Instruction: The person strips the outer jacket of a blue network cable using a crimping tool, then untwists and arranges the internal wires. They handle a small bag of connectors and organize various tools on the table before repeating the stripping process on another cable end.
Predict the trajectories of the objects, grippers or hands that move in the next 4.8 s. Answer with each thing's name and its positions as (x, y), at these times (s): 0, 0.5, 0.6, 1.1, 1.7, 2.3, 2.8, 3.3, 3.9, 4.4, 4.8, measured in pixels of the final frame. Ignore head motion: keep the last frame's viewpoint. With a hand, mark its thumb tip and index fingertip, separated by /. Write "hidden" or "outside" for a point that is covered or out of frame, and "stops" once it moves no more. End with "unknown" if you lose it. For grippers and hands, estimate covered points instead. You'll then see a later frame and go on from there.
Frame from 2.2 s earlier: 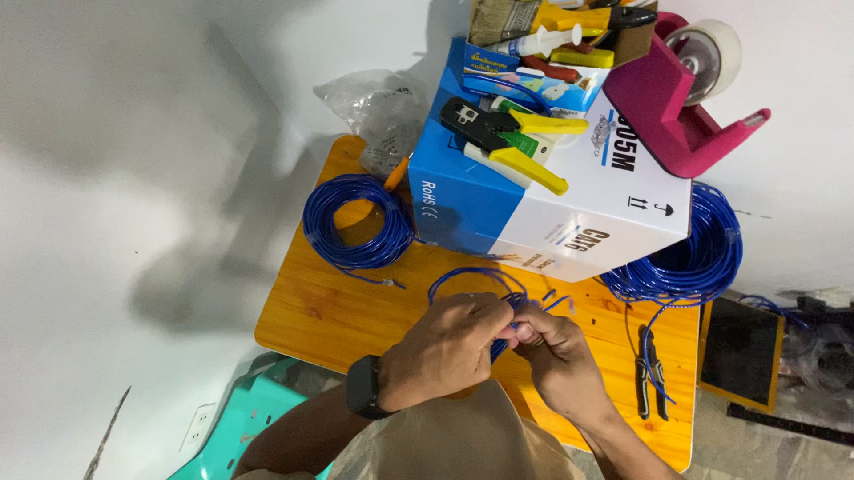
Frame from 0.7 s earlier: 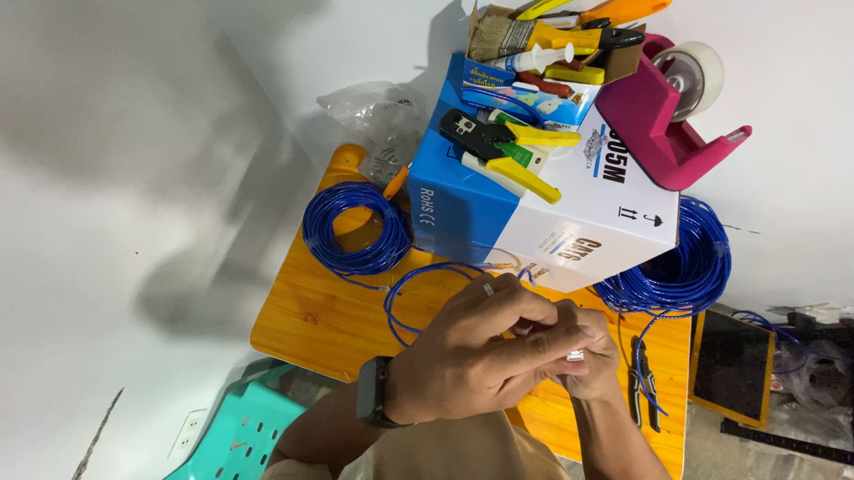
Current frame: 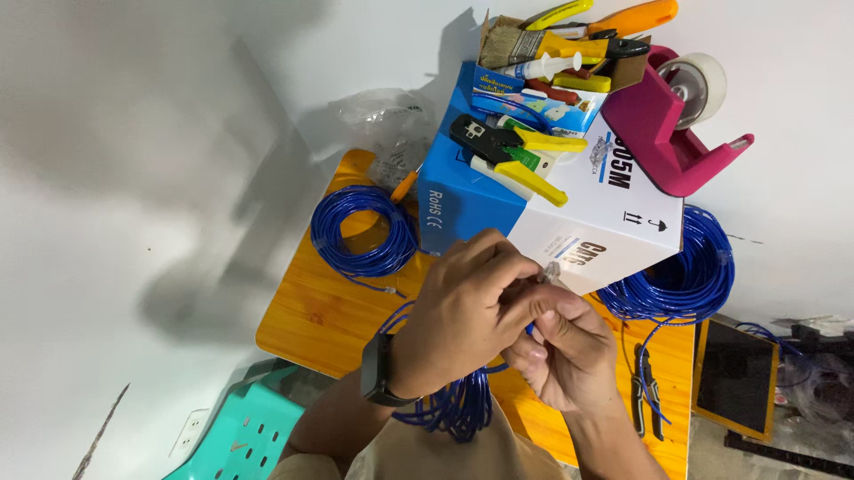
blue network cable bundle with plugs: (454, 393) (457, 383) (456, 374) (443, 339) (430, 314) (421, 359) (419, 337) (428, 343) (420, 339) (449, 333) (444, 338)
yellow-handled crimping tool: (508, 152) (508, 152) (508, 152) (508, 152) (509, 164) (547, 261) (530, 286) (526, 283) (516, 284) (507, 276) (510, 276)
left hand: (547, 293)/(529, 275) (543, 283)/(515, 266) (526, 290)/(490, 263) (477, 259)/(493, 275) (453, 273)/(467, 291) (453, 280)/(468, 299) (470, 279)/(486, 271) (464, 275)/(479, 277) (438, 277)/(453, 281) (433, 260)/(469, 263) (431, 252)/(466, 243)
right hand: (551, 312)/(528, 294) (536, 292)/(517, 276) (523, 282)/(507, 279) (486, 250)/(477, 249) (517, 216)/(534, 142) (568, 328)/(555, 231) (569, 351)/(527, 276) (567, 343)/(508, 293) (543, 332)/(478, 300) (542, 319)/(471, 278) (535, 282)/(538, 220)

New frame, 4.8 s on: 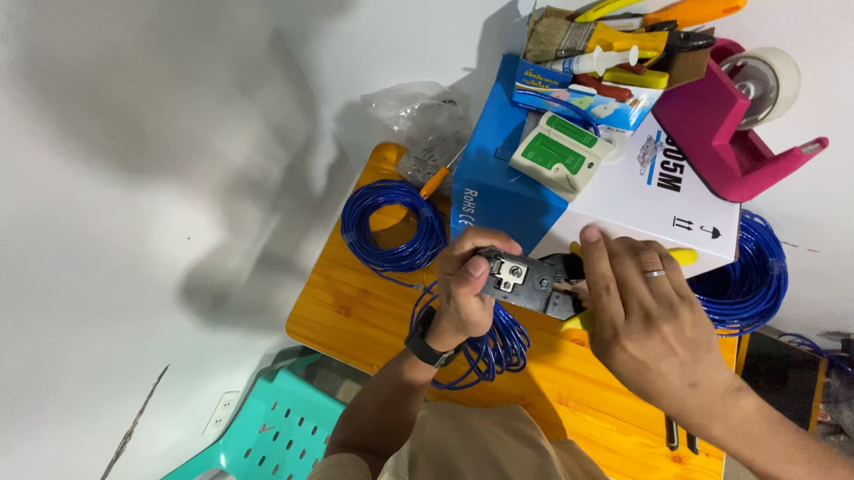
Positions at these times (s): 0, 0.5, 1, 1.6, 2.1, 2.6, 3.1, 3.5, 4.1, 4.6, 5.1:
blue network cable bundle with plugs: (491, 344) (506, 339) (499, 343) (509, 338) (495, 341) (480, 348) (496, 341) (475, 350) (459, 349) (446, 341) (447, 335)
yellow-handled crimping tool: (566, 284) (568, 282) (573, 285) (576, 288) (575, 281) (580, 286) (651, 228) (657, 185) (636, 185) (626, 184) (626, 184)
white and green cable tester: (560, 153) (560, 153) (560, 153) (560, 153) (560, 153) (560, 153) (560, 153) (560, 153) (560, 153) (529, 152) (516, 165)
left hand: (478, 256)/(512, 245) (483, 258)/(511, 249) (491, 267)/(517, 253) (478, 284)/(502, 269) (498, 272)/(509, 252) (511, 275)/(518, 270) (509, 279)/(537, 261) (493, 288)/(517, 269) (492, 293)/(516, 274) (466, 279)/(491, 261) (473, 285)/(495, 274)
right hand: (587, 288)/(594, 223) (601, 297)/(608, 244) (614, 303)/(611, 268) (612, 293)/(625, 274) (617, 277)/(625, 254) (615, 294)/(618, 270) (652, 252)/(652, 184) (628, 211)/(688, 186) (590, 201)/(622, 161) (537, 210)/(584, 142) (530, 225)/(564, 152)

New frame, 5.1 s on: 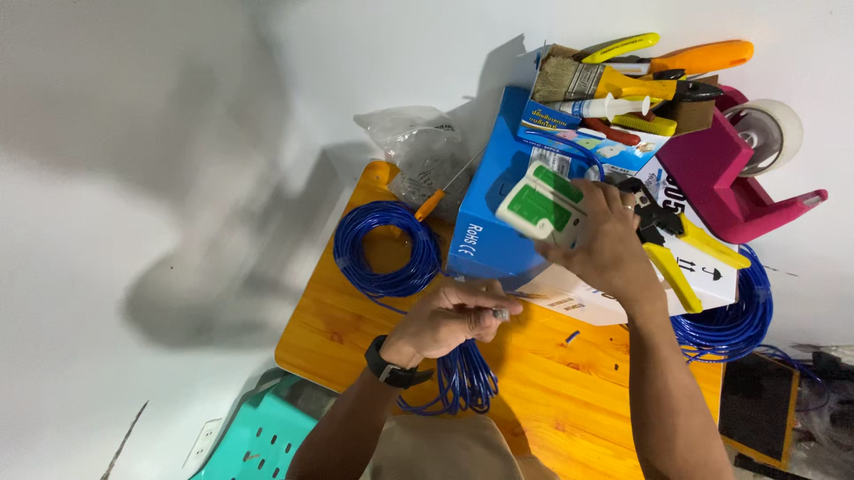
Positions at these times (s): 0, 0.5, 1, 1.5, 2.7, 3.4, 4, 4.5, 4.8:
blue network cable bundle with plugs: (464, 373) (466, 375) (495, 366) (476, 366) (490, 350) (426, 381) (413, 356) (495, 362) (557, 386)
white and green cable tester: (544, 205) (581, 250) (599, 267) (603, 269) (567, 252) (415, 261) (308, 273) (449, 251) (537, 259)
left hand: (490, 321)/(513, 309) (498, 326)/(519, 312) (510, 307)/(529, 289) (529, 287)/(528, 276) (492, 250)/(493, 272) (360, 278)/(396, 283) (314, 302)/(349, 280) (444, 275)/(451, 257) (524, 277)/(534, 260)
right hand: (541, 253)/(576, 182) (567, 306)/(592, 208) (587, 325)/(589, 201) (626, 311)/(590, 214) (525, 278)/(521, 250) (420, 262)/(415, 258) (440, 266)/(421, 259) (523, 315)/(513, 300) (564, 328)/(559, 318)

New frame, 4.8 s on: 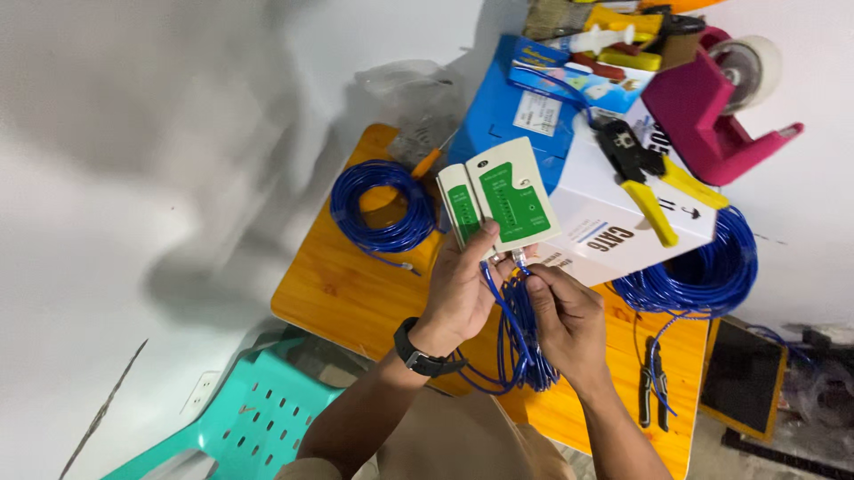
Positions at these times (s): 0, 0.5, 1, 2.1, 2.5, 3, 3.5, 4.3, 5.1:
blue network cable bundle with plugs: (520, 333) (526, 333) (491, 332) (478, 337) stops
white and green cable tester: (498, 199) (532, 208) (533, 233) (551, 253) stops
left hand: (490, 223)/(502, 208) (530, 241)/(528, 235) (518, 251)/(522, 231) (504, 237)/(539, 248) (503, 238)/(539, 237) stops
right hand: (531, 279)/(528, 269) (550, 275)/(546, 273) (606, 275)/(602, 215) (579, 262)/(588, 212) stops

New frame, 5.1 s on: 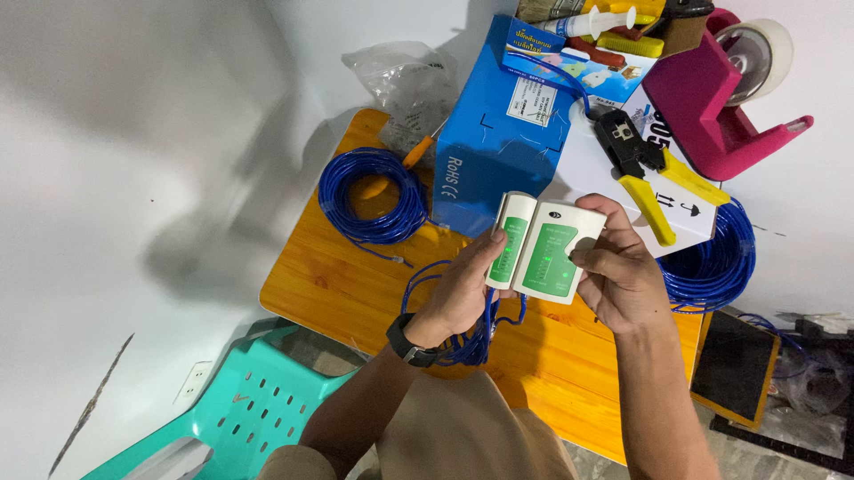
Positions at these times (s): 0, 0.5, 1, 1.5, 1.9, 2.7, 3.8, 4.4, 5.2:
blue network cable bundle with plugs: (468, 335) (469, 336) (470, 335) (469, 330) (469, 331) (445, 320) (447, 305) (444, 291) (331, 264)
white and green cable tester: (542, 248) (541, 249) (542, 248) (556, 242) (563, 234) (543, 211) (545, 126) stops
left hand: (496, 235)/(532, 232) (497, 233)/(531, 224) (498, 235)/(531, 227) (500, 250)/(524, 247) (507, 270)/(522, 282) (505, 259)/(514, 267) (448, 214)/(469, 208) (381, 227)/(342, 208) (348, 283)/(263, 230)
right hand: (574, 254)/(579, 203) (574, 259)/(579, 206) (571, 254)/(579, 207) (584, 247)/(597, 204) (595, 240)/(610, 195) (576, 222)/(594, 181) (492, 288)/(473, 282) (465, 298)/(441, 277) (368, 257)/(348, 223)

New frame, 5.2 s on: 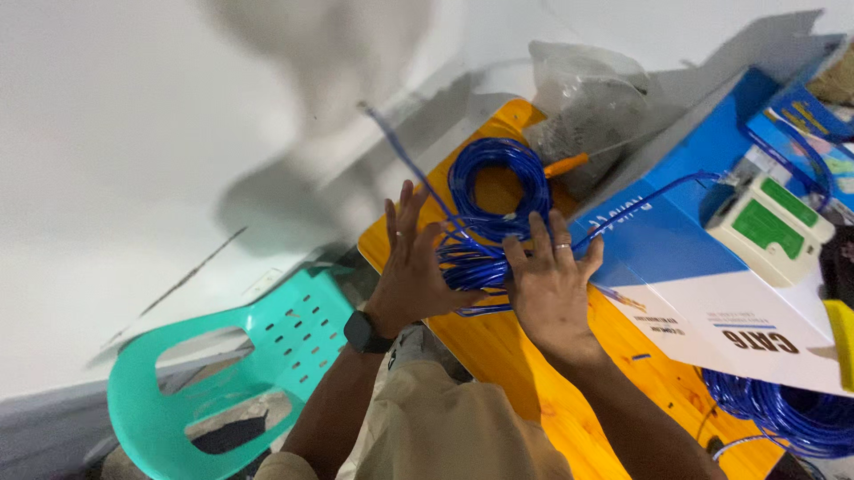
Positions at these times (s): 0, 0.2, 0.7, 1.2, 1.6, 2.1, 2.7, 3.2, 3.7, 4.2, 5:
blue network cable bundle with plugs: (483, 269) (472, 246) (448, 209) (459, 197) (468, 201) (469, 204) (468, 205) (467, 194) (473, 201) (472, 195) (478, 158)
clear plastic bag of connectors: (587, 109) (587, 109) (587, 109) (587, 109) (587, 109) (587, 109) (587, 109) (587, 109) (587, 109) (587, 109) (548, 138)
left hand: (490, 294)/(451, 214) (470, 269)/(440, 175) (429, 204)/(433, 174) (431, 179)/(432, 166) (442, 169)/(447, 161) (437, 158)/(463, 164) (457, 171)/(456, 152) (475, 183)/(477, 152) (485, 223)/(501, 194) (506, 224)/(521, 197) (519, 134)/(537, 124)
right hand: (512, 277)/(512, 238) (496, 249)/(494, 217) (453, 193)/(463, 149) (485, 175)/(505, 150) (489, 200)/(492, 183) (507, 187)/(501, 183) (501, 193)/(515, 188) (433, 191)/(443, 179) (459, 198)/(464, 189) (495, 203)/(497, 192) (543, 122)/(539, 94)

